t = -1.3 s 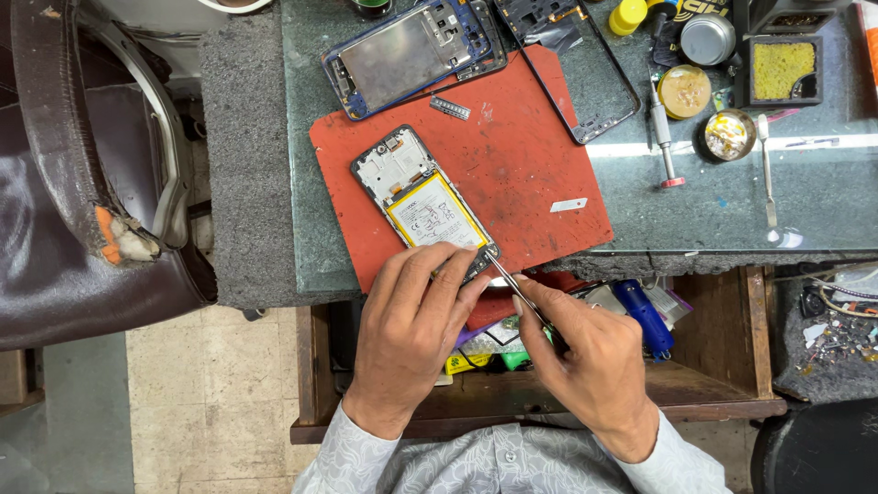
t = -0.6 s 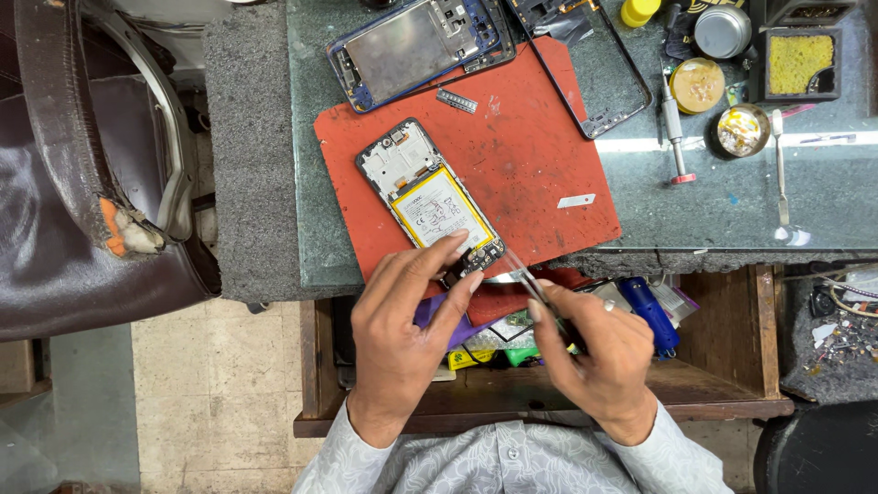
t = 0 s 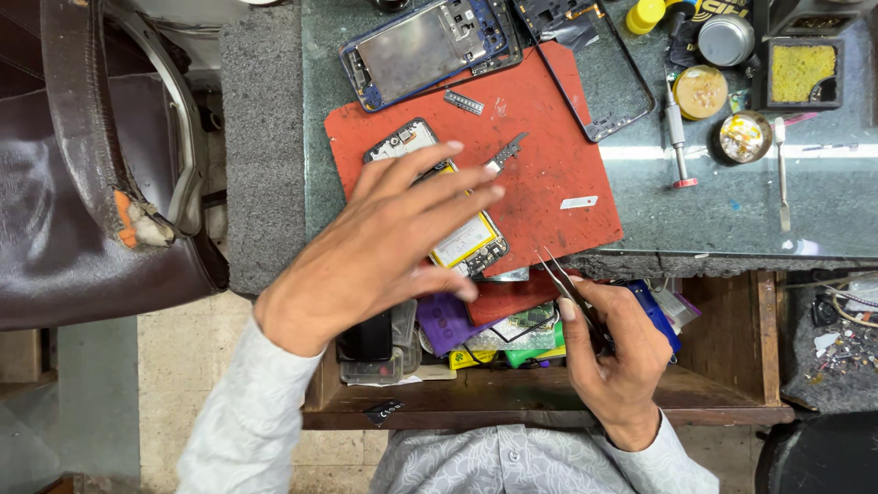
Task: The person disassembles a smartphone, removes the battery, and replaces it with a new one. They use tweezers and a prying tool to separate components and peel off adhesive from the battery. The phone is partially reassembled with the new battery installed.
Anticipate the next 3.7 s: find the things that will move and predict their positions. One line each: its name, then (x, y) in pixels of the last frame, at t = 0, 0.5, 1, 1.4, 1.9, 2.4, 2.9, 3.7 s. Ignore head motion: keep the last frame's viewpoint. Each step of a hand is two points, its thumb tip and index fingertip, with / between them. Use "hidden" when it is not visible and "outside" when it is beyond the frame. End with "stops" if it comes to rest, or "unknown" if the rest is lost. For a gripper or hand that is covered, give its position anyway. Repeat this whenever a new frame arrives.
opened smartphone with yellow-edged battery: (434, 200) (435, 197) (437, 197) (419, 187) (416, 184) (420, 193) stops
metal tweezers: (572, 292) (538, 293) (600, 207) (568, 183) (586, 183) stops
black smartphone: (365, 333) (365, 333) (365, 333) (365, 333) (365, 333) (365, 333) (350, 368) (608, 377)
left hand: (469, 289)/(496, 186) (461, 282)/(466, 215) (483, 274)/(472, 238) (482, 253)/(467, 215) (424, 233)/(413, 205) (352, 229)/(358, 206) (320, 300)/(326, 276) (354, 286)/(359, 265)
right hand: (566, 298)/(579, 285) (543, 306)/(541, 276) (604, 218)/(611, 196) (599, 197)/(580, 151) (570, 225)/(558, 189) (512, 359)/(499, 337) (354, 339)/(375, 296) (636, 314)/(548, 288)

